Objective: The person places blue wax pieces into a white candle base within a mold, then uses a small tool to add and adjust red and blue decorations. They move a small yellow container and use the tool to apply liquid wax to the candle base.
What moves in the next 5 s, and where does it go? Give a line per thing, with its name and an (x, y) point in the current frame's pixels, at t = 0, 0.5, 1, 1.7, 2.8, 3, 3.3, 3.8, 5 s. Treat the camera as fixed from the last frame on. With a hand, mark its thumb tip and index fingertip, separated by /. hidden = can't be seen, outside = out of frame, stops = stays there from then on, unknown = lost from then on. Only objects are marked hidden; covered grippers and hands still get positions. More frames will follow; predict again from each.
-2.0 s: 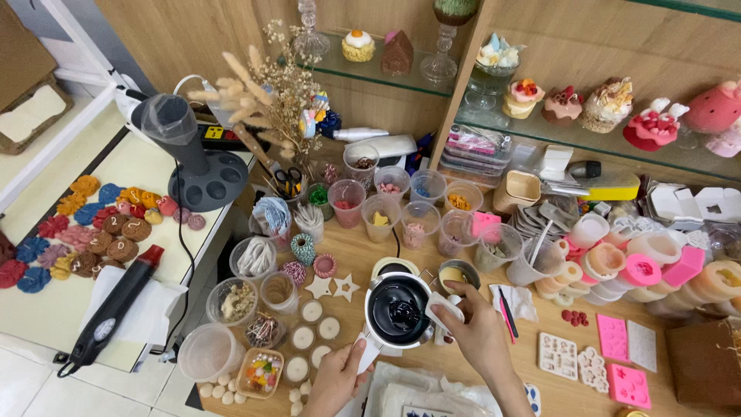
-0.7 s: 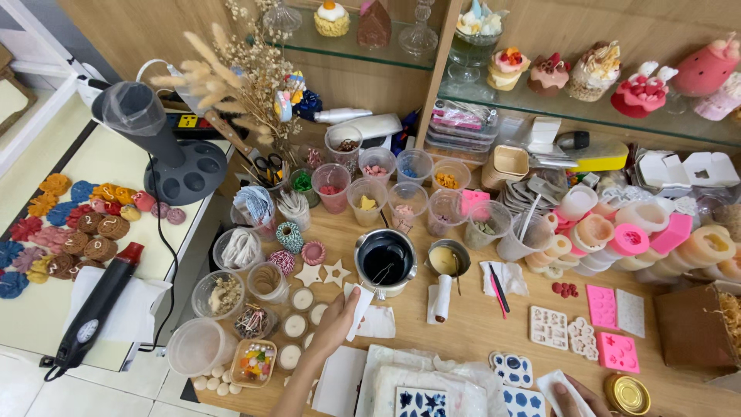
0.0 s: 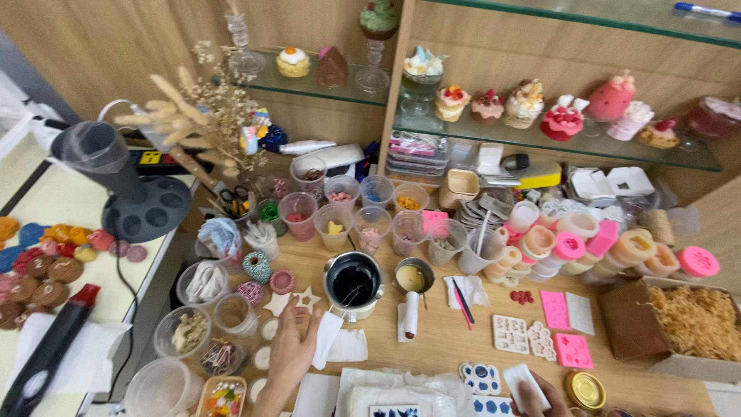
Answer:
small folded white tissue: (524, 386) (432, 356) stops
pink sculpting tool: (461, 306) (461, 306) (470, 305) outside outside outside outside outside (384, 388)
left hand: (318, 313)/(297, 302) (325, 379)/(318, 357) outside/(332, 403) outside outside/(362, 416) stops
right hand: (519, 374)/(523, 364) (473, 333)/(482, 330) (478, 325)/(485, 325) outside outside/(409, 408) outside/(407, 406) outside/(404, 406) outside/(404, 406) (419, 381)/(415, 371)

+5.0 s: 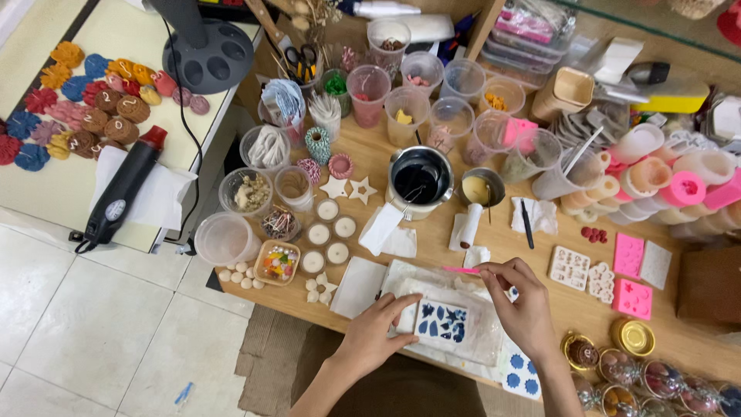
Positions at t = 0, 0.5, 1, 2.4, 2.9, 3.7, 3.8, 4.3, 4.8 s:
pink sculpting tool: (468, 271) (444, 197) (445, 199) (452, 199) (477, 209) (482, 330) (483, 333) (475, 318) (467, 322)
right hand: (485, 276)/(482, 266) (460, 212)/(448, 197) (462, 217)/(452, 202) (453, 196)/(462, 198) (485, 208)/(486, 211) (488, 339)/(489, 331) (490, 342)/(492, 335) (482, 325)/(486, 317) (469, 325)/(475, 320)

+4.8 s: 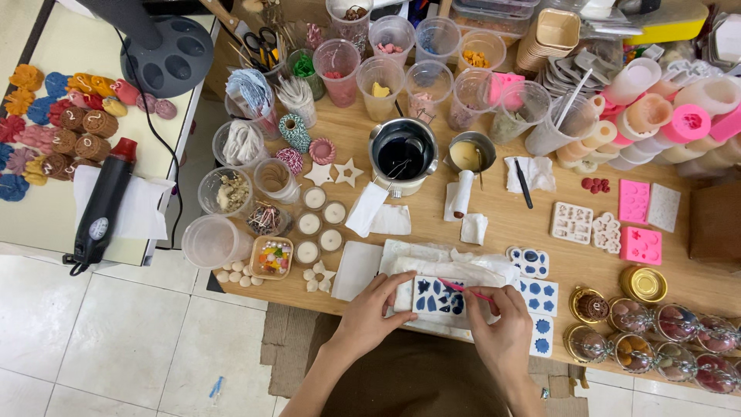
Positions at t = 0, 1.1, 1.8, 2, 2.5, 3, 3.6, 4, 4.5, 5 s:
right hand: (468, 294)/(474, 288) (467, 301)/(471, 302) (466, 302)/(471, 303) (465, 302)/(471, 304) (470, 303)/(476, 304) stops

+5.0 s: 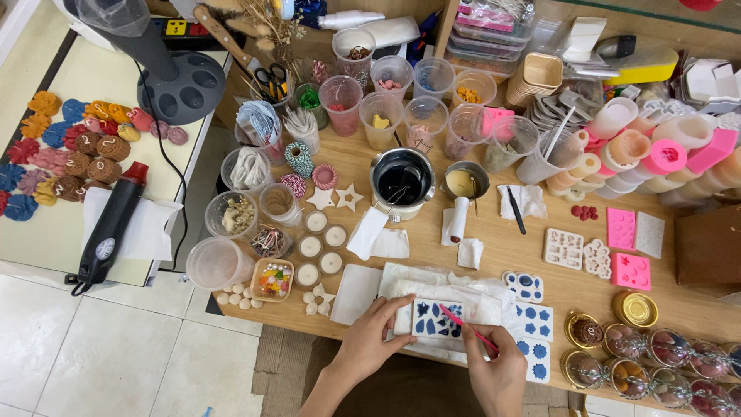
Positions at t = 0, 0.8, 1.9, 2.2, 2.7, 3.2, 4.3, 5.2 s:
pink sculpting tool: (467, 327) (427, 191) (432, 201) (439, 203) (490, 247) (473, 328) stops
right hand: (467, 328)/(473, 329) (448, 206)/(435, 196) (440, 198)/(446, 213) (446, 201)/(449, 210) (496, 250)/(493, 252) (479, 336)/(482, 332) (473, 333)/(478, 332) (472, 335)/(475, 333)

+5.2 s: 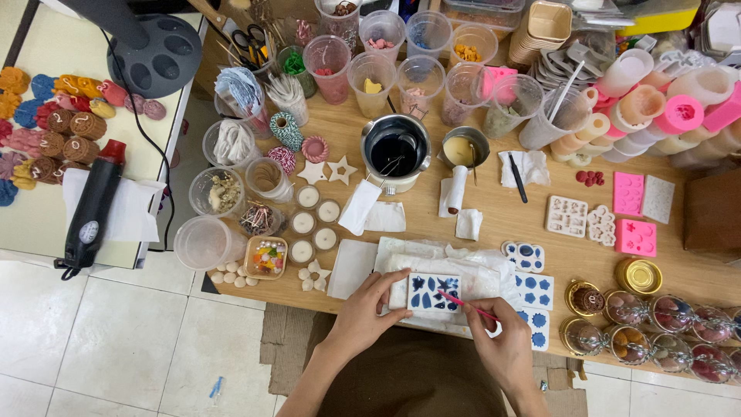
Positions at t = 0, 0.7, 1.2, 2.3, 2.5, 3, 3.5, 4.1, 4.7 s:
pink sculpting tool: (467, 305) (469, 301) (488, 256) (428, 170) (432, 167) (469, 295) stops
right hand: (468, 309)/(471, 307) (472, 306)/(474, 304) (493, 261)/(492, 273) (445, 186)/(433, 172) (445, 177)/(442, 169) (473, 299)/(474, 295) (473, 300)/(474, 295) (470, 300)/(471, 295) (478, 301)/(476, 296)

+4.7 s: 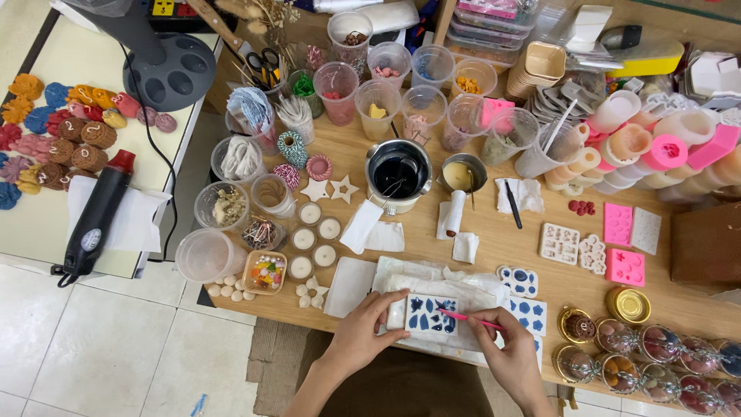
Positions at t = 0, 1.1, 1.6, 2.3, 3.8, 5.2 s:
pink sculpting tool: (469, 319) (428, 194) (426, 194) (485, 289) (467, 334) (431, 183)
right hand: (474, 324)/(472, 319) (445, 208)/(435, 195) (436, 195)/(437, 206) (491, 295)/(488, 293) (470, 337)/(474, 336) (435, 181)/(444, 182)

